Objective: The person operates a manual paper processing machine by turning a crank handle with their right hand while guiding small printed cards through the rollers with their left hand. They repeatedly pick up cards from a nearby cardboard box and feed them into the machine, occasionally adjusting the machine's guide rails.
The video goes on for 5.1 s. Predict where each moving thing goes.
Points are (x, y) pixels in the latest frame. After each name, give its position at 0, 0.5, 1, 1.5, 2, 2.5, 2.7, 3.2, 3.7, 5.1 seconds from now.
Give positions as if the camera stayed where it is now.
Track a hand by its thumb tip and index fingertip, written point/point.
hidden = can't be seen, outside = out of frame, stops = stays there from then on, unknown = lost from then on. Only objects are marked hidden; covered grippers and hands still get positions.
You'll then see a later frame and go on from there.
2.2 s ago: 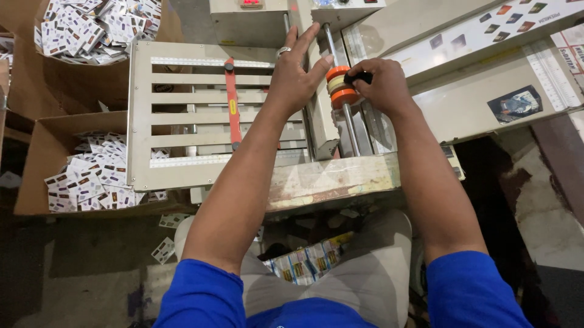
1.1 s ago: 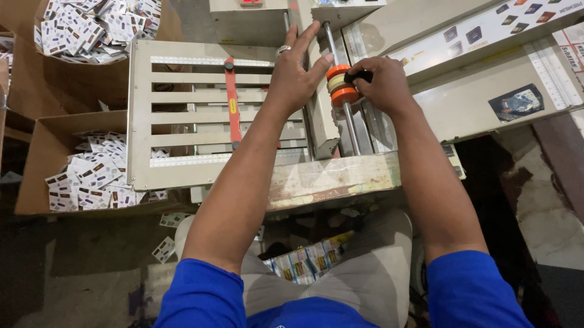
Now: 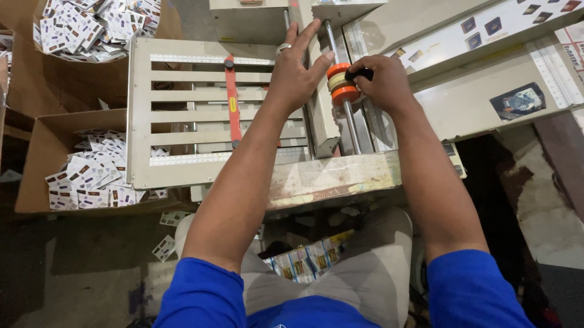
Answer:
small black pad: (360, 75) (359, 74) (360, 74) (360, 74) (359, 74) (363, 69) (372, 56) (359, 75) stops
right hand: (360, 80)/(352, 71) (360, 81)/(353, 70) (360, 80)/(353, 70) (361, 80)/(352, 70) (358, 81)/(351, 69) (368, 75)/(359, 66) (377, 56)/(368, 53) (362, 80)/(352, 70) (361, 80)/(353, 73) (358, 79)/(355, 68)

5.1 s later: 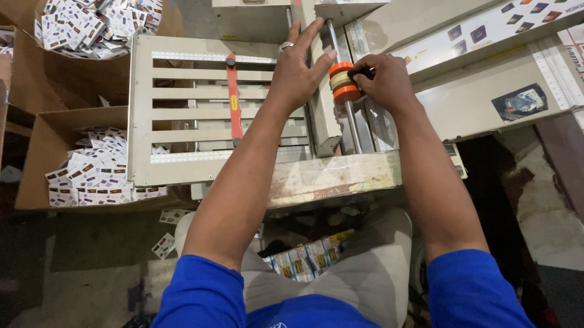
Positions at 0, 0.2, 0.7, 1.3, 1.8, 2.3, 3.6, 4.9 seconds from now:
small black pad: (360, 72) (355, 62) (346, 58) (345, 52) (369, 59) (360, 75) (360, 77) (371, 65)
left hand: (332, 57)/(321, 22) (331, 54)/(325, 17) (338, 65)/(333, 62) (336, 61)/(331, 66) (334, 63)/(332, 63) (336, 64)/(332, 65) (335, 64)/(331, 60) (328, 55)/(321, 40)
right hand: (360, 80)/(357, 68) (361, 66)/(356, 52) (357, 56)/(357, 35) (348, 63)/(351, 33) (366, 69)/(364, 46) (363, 84)/(355, 69) (359, 82)/(355, 73) (369, 67)/(366, 63)

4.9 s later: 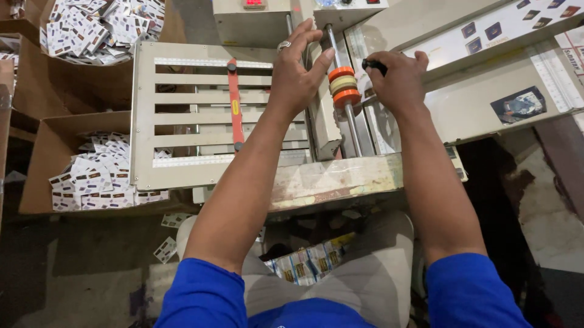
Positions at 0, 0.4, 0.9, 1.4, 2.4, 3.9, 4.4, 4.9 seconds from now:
small black pad: (373, 66) (368, 65) (362, 77) (361, 75) (363, 77) (366, 83) (375, 96) (361, 109)
left hand: (329, 56)/(323, 41) (329, 56)/(323, 41) (331, 56)/(323, 42) (330, 57)/(325, 43) (385, 271)/(388, 268) (421, 313)/(417, 305) outside/(427, 327) outside/(416, 326)
right hand: (371, 68)/(369, 64) (367, 69)/(362, 61) (360, 81)/(358, 72) (360, 79)/(359, 71) (362, 81)/(359, 72) (373, 92)/(362, 75) (373, 101)/(370, 87) (363, 116)/(355, 101)

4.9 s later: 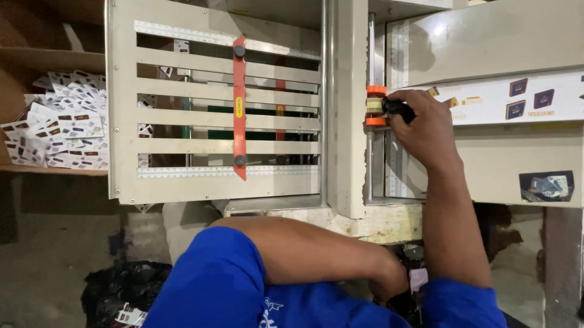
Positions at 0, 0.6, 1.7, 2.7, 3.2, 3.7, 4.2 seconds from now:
small black pad: (397, 108) (397, 112) (425, 94) (399, 104) (405, 92) (407, 86) (410, 89)
left hand: (384, 293)/(380, 286) (381, 309)/(377, 291) (385, 306)/(382, 288) (387, 307)/(380, 285) (372, 281)/(371, 276) (396, 285)/(392, 282) (395, 285)/(386, 269)
right hand: (397, 118)/(393, 97) (397, 120)/(392, 101) (423, 98)/(421, 82) (401, 113)/(396, 98) (404, 108)/(399, 85) (417, 97)/(407, 86) (418, 102)/(407, 87)

